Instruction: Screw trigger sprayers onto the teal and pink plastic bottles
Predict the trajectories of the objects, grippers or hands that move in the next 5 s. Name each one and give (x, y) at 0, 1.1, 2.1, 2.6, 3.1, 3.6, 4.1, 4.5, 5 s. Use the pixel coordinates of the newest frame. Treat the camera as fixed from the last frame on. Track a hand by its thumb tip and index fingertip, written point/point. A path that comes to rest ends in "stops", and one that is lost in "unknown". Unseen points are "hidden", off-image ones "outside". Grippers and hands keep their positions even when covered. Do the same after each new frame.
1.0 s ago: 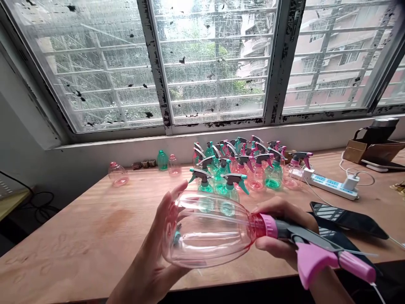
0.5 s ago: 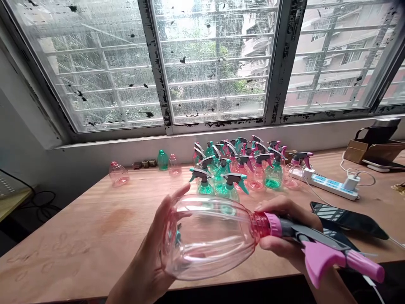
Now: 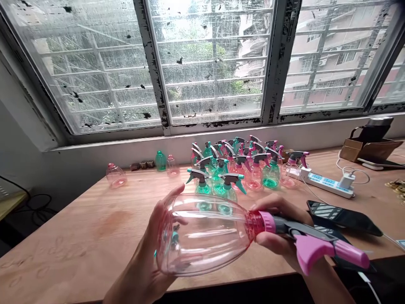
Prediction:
clear pink plastic bottle: (205, 235) (201, 225) (200, 226) (201, 227) (202, 226) (203, 230) (200, 231) (200, 229) (199, 226)
pink and grey trigger sprayer: (311, 239) (302, 237) (300, 234) (306, 235) (306, 232) (308, 232) (302, 232) (299, 228) (298, 227)
left hand: (194, 263)/(166, 197) (199, 261)/(161, 188) (200, 260)/(162, 188) (204, 259)/(161, 189) (199, 247)/(161, 188) (205, 255)/(158, 192) (208, 265)/(159, 190) (196, 250)/(153, 197) (197, 248)/(155, 193)
right hand: (252, 238)/(250, 216) (239, 240)/(245, 217) (238, 233)/(245, 216) (242, 234)/(248, 216) (247, 235)/(247, 218) (249, 234)/(249, 216) (246, 237)/(246, 220) (246, 234)/(245, 220) (244, 234)/(245, 219)

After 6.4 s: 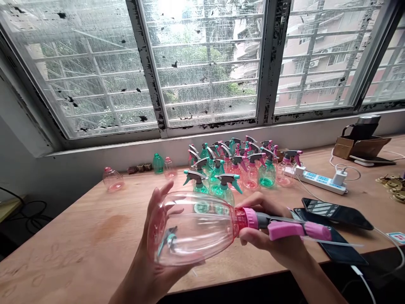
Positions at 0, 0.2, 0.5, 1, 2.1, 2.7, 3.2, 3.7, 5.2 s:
clear pink plastic bottle: (193, 228) (195, 220) (199, 229) (197, 240) (199, 241) (199, 236) (197, 242) (195, 240) (197, 238)
pink and grey trigger sprayer: (286, 226) (288, 228) (296, 241) (293, 233) (297, 232) (298, 229) (296, 233) (293, 234) (291, 232)
left hand: (197, 251)/(160, 191) (192, 242)/(155, 191) (186, 275)/(174, 196) (169, 256)/(164, 207) (170, 255)/(158, 206) (170, 254)/(158, 203) (175, 259)/(160, 202) (169, 256)/(153, 202) (174, 276)/(156, 201)
right hand: (235, 233)/(238, 219) (234, 234)/(238, 218) (232, 243)/(240, 218) (237, 246)/(242, 219) (241, 243)/(243, 217) (239, 237)/(245, 217) (240, 243)/(243, 217) (236, 241)/(240, 218) (235, 238)/(242, 218)

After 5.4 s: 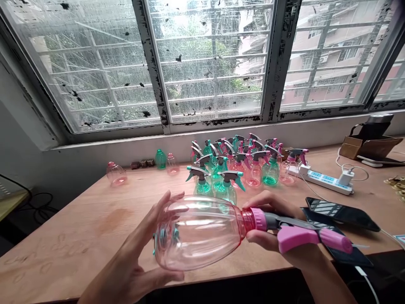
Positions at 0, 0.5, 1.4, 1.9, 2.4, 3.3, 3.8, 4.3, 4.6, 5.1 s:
clear pink plastic bottle: (200, 233) (203, 231) (200, 224) (198, 229) (198, 233) (197, 234) (200, 236) (202, 233) stops
pink and grey trigger sprayer: (297, 230) (298, 229) (286, 224) (297, 226) (302, 228) (298, 232) (301, 224) (295, 219) stops
left hand: (177, 265)/(167, 196) (180, 260)/(164, 195) (182, 256)/(168, 191) (180, 258)/(166, 191) (177, 276)/(168, 193) (173, 280)/(165, 196) (179, 284)/(168, 196) (180, 271)/(167, 195) stops
right hand: (239, 234)/(245, 216) (241, 232)/(247, 213) (236, 230)/(242, 214) (239, 229)/(243, 211) (241, 232)/(245, 212) (238, 238)/(244, 215) (243, 232)/(248, 210) (244, 229)/(247, 210) (247, 222)/(246, 209) (246, 223)/(245, 212)

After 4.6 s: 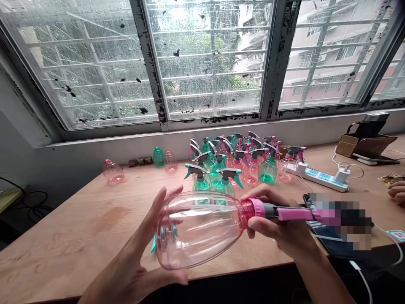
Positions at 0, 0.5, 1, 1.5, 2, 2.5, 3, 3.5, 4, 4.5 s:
pink and grey trigger sprayer: (293, 213) (293, 214) (296, 216) (298, 213) (298, 214) (297, 215) (297, 216) (297, 219) (290, 211) (286, 208)
left hand: (177, 269)/(161, 193) (177, 269)/(160, 192) (175, 270)/(158, 193) (177, 256)/(160, 197) (179, 269)/(160, 195) (179, 262)/(160, 195) (179, 288)/(160, 194) (171, 298)/(161, 196) (180, 256)/(166, 198) (183, 257)/(162, 196)
right hand: (245, 220)/(244, 206) (244, 221)/(244, 209) (246, 224)/(244, 209) (249, 225)/(247, 207) (247, 226)/(244, 209) (247, 227)/(246, 209) (248, 226)/(246, 209) (246, 230)/(246, 209) (245, 225)/(243, 212) (245, 224)/(243, 211)

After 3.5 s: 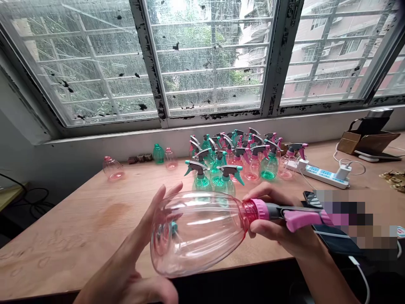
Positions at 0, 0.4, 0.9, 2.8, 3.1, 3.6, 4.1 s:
clear pink plastic bottle: (199, 232) (199, 228) (200, 219) (185, 232) (183, 233) (279, 233) (256, 189)
pink and grey trigger sprayer: (299, 215) (291, 207) (288, 204) (271, 253) (271, 238) (298, 192) (259, 168)
left hand: (171, 293)/(160, 192) (180, 251)/(166, 194) (183, 253)/(162, 192) unknown
right hand: (246, 226)/(246, 205) (245, 221)/(243, 208) (245, 220)/(244, 207) (226, 265)/(225, 222) (228, 240)/(224, 220) (281, 202)/(287, 199) (254, 172)/(260, 174)

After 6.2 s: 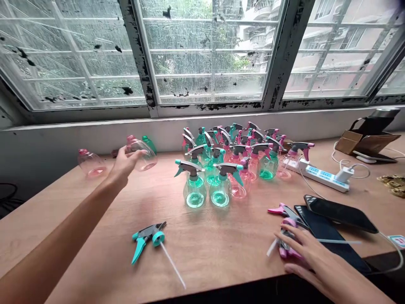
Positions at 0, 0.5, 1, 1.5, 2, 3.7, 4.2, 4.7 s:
clear pink plastic bottle: (142, 155) (110, 264) (176, 296) (191, 301) (180, 275) (162, 280) (165, 302) (172, 274)
pink and grey trigger sprayer: (289, 241) (247, 229) (271, 204) hidden (300, 235) hidden hidden hidden
left hand: (145, 148)/(139, 145) (113, 266)/(99, 222) (181, 292)/(180, 230) outside/(198, 232) outside/(177, 227) outside/(92, 212) outside/(82, 227) (159, 282)/(105, 204)
right hand: (284, 262)/(271, 237) (252, 238)/(250, 227) (272, 216)/(273, 204) unknown

